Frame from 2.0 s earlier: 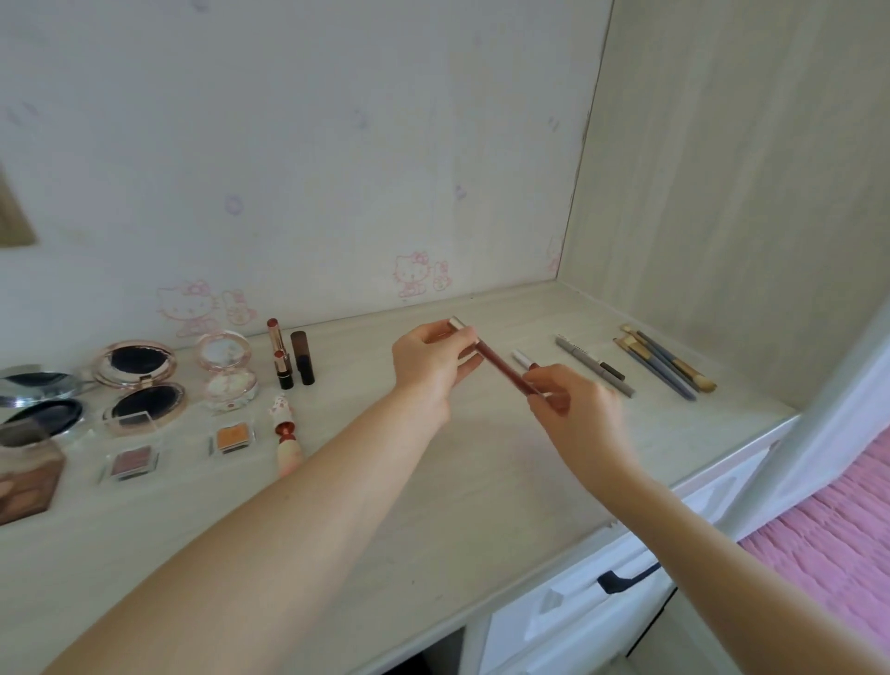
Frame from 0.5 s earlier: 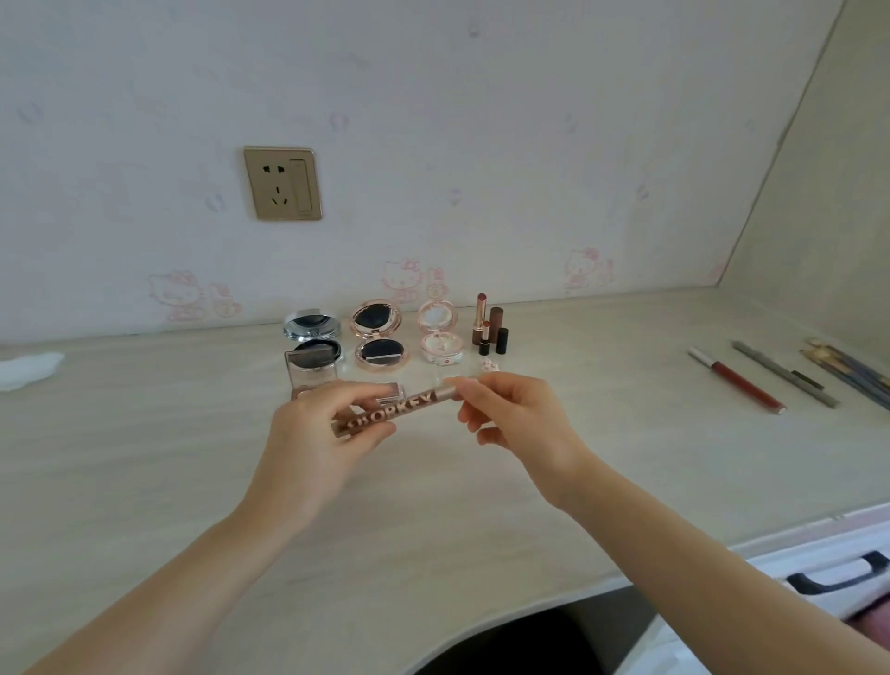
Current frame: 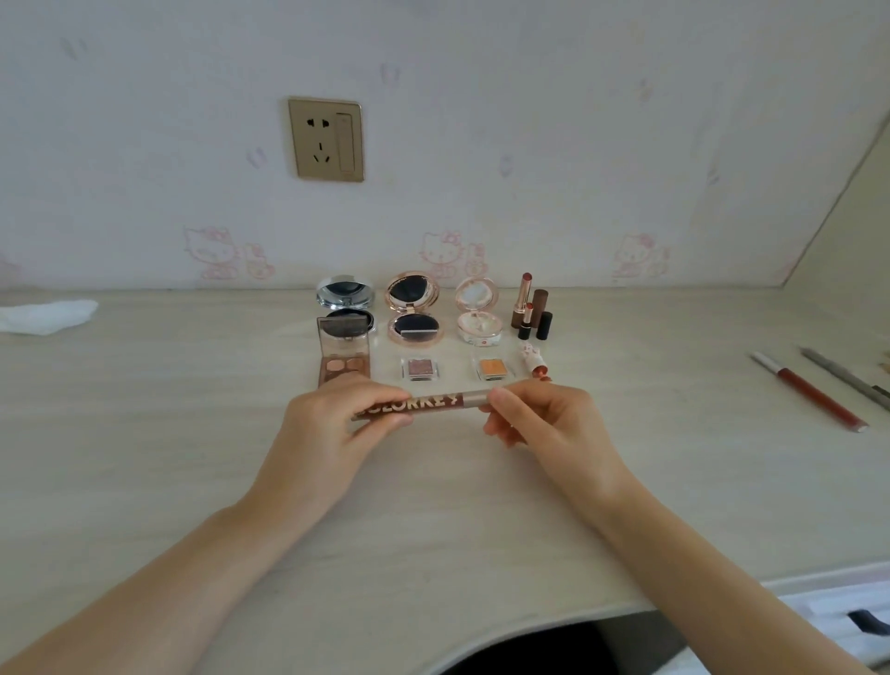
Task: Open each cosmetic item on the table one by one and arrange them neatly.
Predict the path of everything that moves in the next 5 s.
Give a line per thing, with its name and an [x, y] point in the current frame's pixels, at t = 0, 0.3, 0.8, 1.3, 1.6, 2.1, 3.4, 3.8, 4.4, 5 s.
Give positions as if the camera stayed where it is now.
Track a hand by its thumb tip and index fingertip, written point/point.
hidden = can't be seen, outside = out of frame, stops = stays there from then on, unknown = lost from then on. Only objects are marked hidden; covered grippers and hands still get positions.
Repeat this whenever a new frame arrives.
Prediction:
left hand: [409, 422]/[408, 399] [404, 419]/[410, 395] [412, 418]/[414, 395] [416, 422]/[424, 402] [428, 425]/[437, 401] [435, 426]/[435, 414] [428, 426]/[436, 399] [427, 426]/[435, 399] [422, 423]/[430, 399] [417, 420]/[425, 395]
right hand: [493, 389]/[478, 410] [491, 391]/[473, 391] [499, 386]/[483, 405] [495, 395]/[486, 404] [479, 415]/[474, 389] [495, 402]/[479, 390] [506, 382]/[483, 400] [492, 401]/[489, 381] [497, 391]/[486, 404] [511, 397]/[500, 377]

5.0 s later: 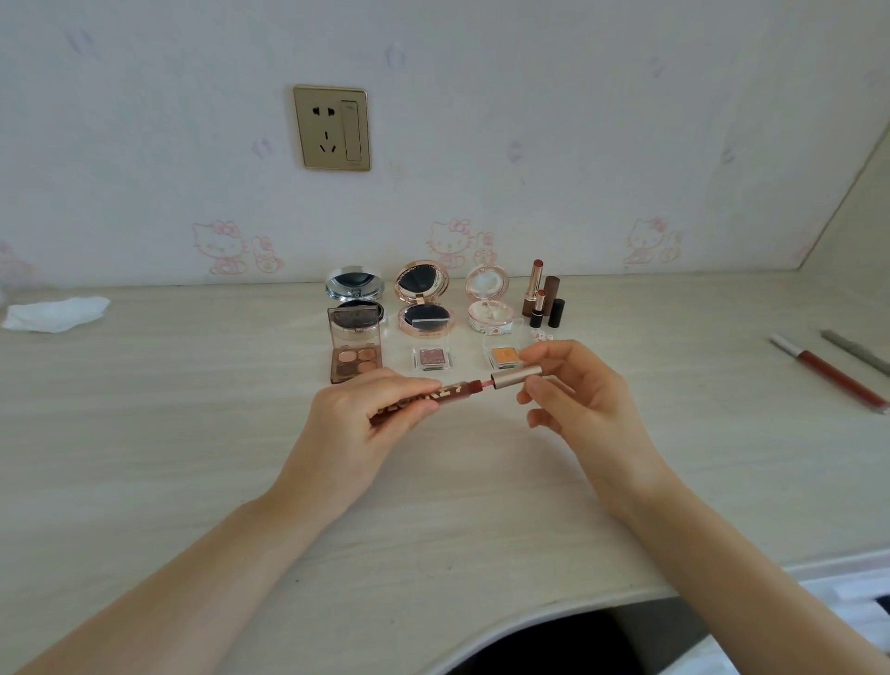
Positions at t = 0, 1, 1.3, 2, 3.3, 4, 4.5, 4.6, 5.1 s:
brown lip gloss with rose-gold cap: [456, 391] [637, 378] [639, 381] [590, 375] [582, 378] stops
red lip gloss with silver cap: [830, 373] [830, 373] [830, 373] [830, 373] [830, 373] [825, 372] [840, 314] [831, 301] [711, 312]
left hand: [434, 406]/[441, 381] [658, 461]/[670, 402] [679, 471]/[672, 428] [637, 439]/[634, 423] [743, 382]/[744, 370] [796, 344]/[771, 320] [805, 283]/[769, 240] [797, 273]/[750, 228] [721, 289]/[722, 278]
right hand: [527, 382]/[517, 362] [625, 304]/[617, 304] [613, 319]/[606, 318] [558, 326]/[556, 328] [818, 375]/[795, 362] [868, 395]/[849, 386] [880, 341]/[877, 329] [875, 334]/[877, 326] [729, 359]/[705, 367]

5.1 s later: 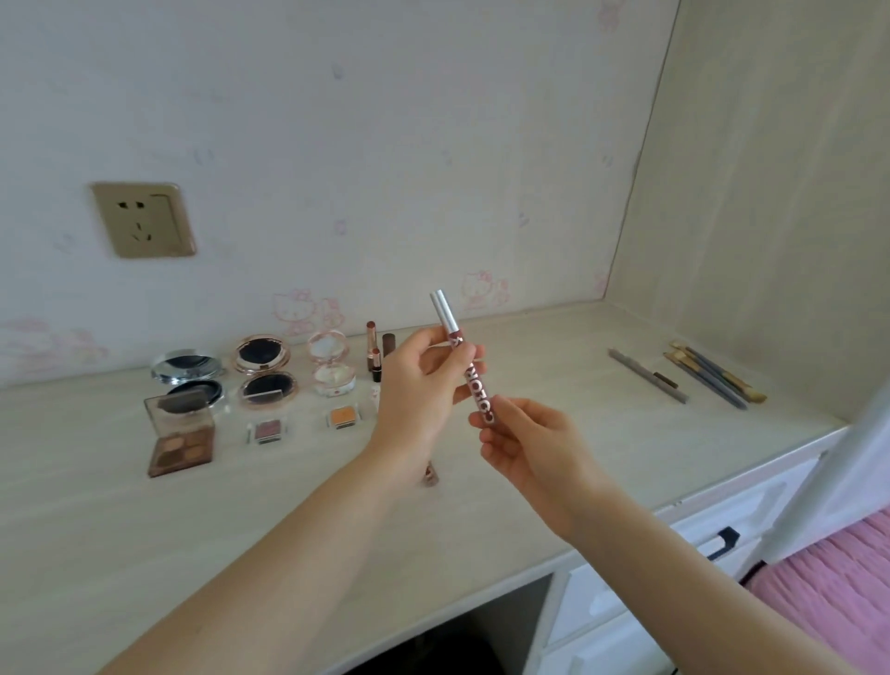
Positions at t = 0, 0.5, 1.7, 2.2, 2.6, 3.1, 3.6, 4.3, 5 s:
red lip gloss with silver cap: [466, 365] [297, 431] [233, 484] stops
left hand: [469, 346]/[469, 336] [314, 435]/[325, 405] [233, 496]/[237, 483] stops
right hand: [493, 398]/[478, 407] [354, 441]/[353, 414] [323, 459]/[316, 455] [317, 472]/[304, 464] [310, 474]/[291, 466] [315, 450]/[307, 434] [317, 467]/[297, 460] [316, 475]/[299, 448] [306, 476]/[306, 426]

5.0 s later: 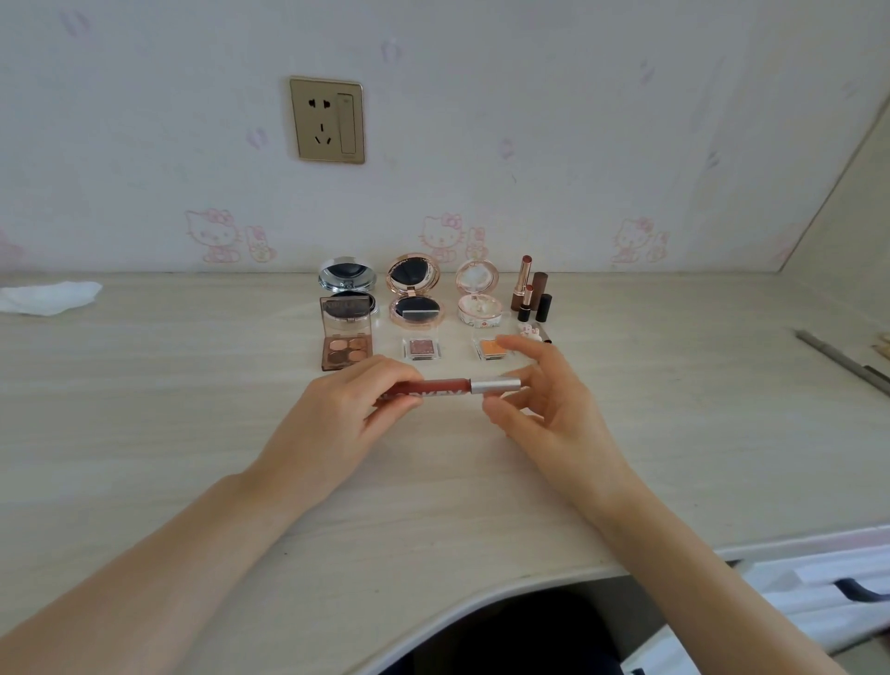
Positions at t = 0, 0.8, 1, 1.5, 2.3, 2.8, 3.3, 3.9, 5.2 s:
red lip gloss with silver cap: [445, 387] [463, 384] [500, 384] [643, 374] [609, 363] [585, 365] [583, 366] [601, 367] [601, 367]
left hand: [421, 398]/[421, 381] [445, 403]/[445, 378] [488, 414]/[488, 368] [668, 450]/[662, 404] [648, 434]/[641, 430] [642, 430]/[632, 431] [633, 426]/[626, 421] [651, 427]/[651, 410] [831, 339]/[816, 313]
right hand: [487, 395]/[494, 345] [531, 367]/[519, 347] [564, 349]/[553, 328] [651, 300]/[636, 291] [585, 314]/[575, 314] [556, 326]/[550, 321] [551, 322]/[550, 324] [655, 344]/[644, 337] outside

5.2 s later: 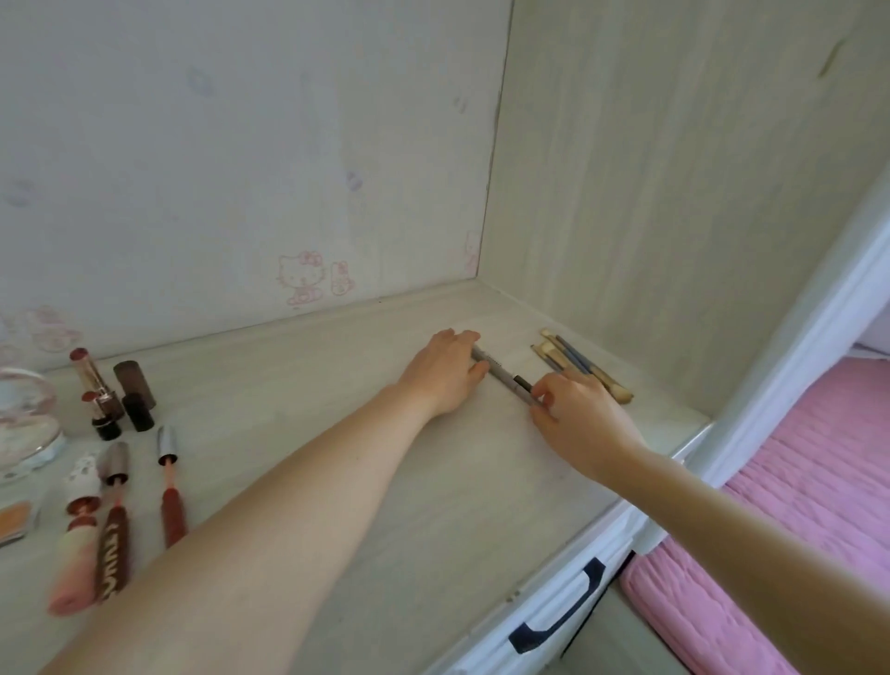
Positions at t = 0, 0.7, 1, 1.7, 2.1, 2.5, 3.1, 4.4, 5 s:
gray eyebrow pencil: [506, 379] [490, 402] [458, 409] [100, 473] outside outside outside outside outside
left hand: [483, 359]/[474, 330] [438, 379]/[460, 369] [405, 385]/[415, 386] [76, 437]/[109, 421] outside outside outside outside outside
right hand: [537, 398]/[534, 390] [521, 419]/[511, 407] [509, 426]/[495, 414] [198, 579]/[183, 548] outside outside outside outside outside

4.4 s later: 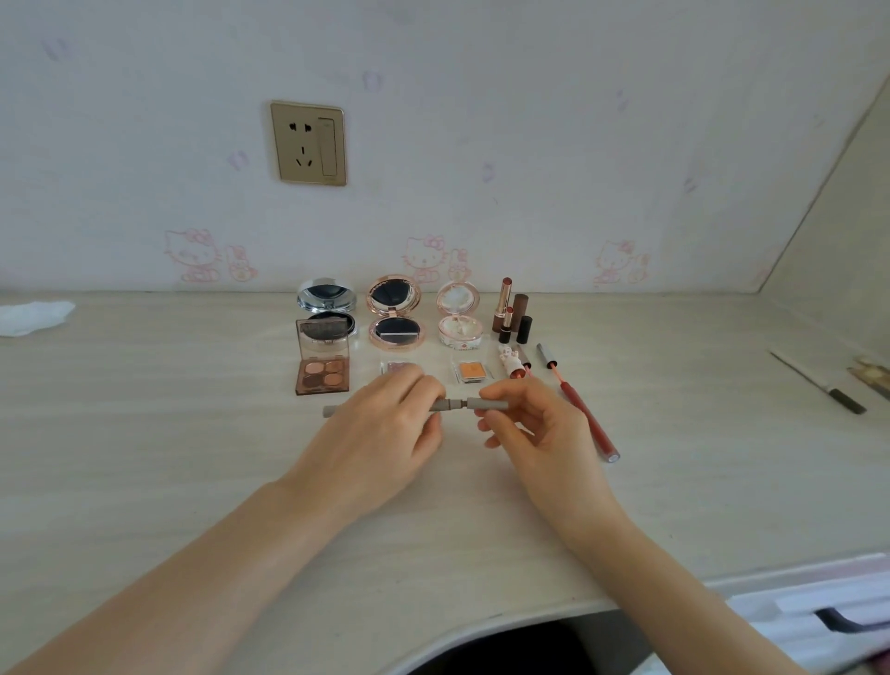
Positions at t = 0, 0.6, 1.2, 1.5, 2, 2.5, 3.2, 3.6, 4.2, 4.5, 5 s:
gray eyebrow pencil: [417, 408] [440, 374] [602, 395] [622, 393] [615, 426] [614, 413] [593, 397] [595, 379] stops
gray pencil cap: [488, 404] [530, 386] [653, 384] [641, 389] [624, 388] [619, 397] hidden hidden [577, 385] stops
left hand: [435, 413]/[434, 410] [447, 391]/[450, 349] [624, 385]/[624, 370] [656, 384]/[638, 363] [633, 389]/[608, 397] [654, 426]/[625, 399] [624, 414]/[603, 393] [634, 396]/[610, 378] [749, 375]/[739, 360] [796, 376]/[795, 352] [779, 364]/[791, 365]
right hand: [487, 416]/[479, 397] [531, 393]/[535, 380] [671, 384]/[649, 367] [653, 390]/[636, 371] [647, 387]/[620, 369] [634, 397]/[614, 377] [606, 386]/[586, 376] [625, 383]/[609, 359] [829, 387]/[818, 371] [852, 391]/[847, 382] [841, 390]/[838, 395]

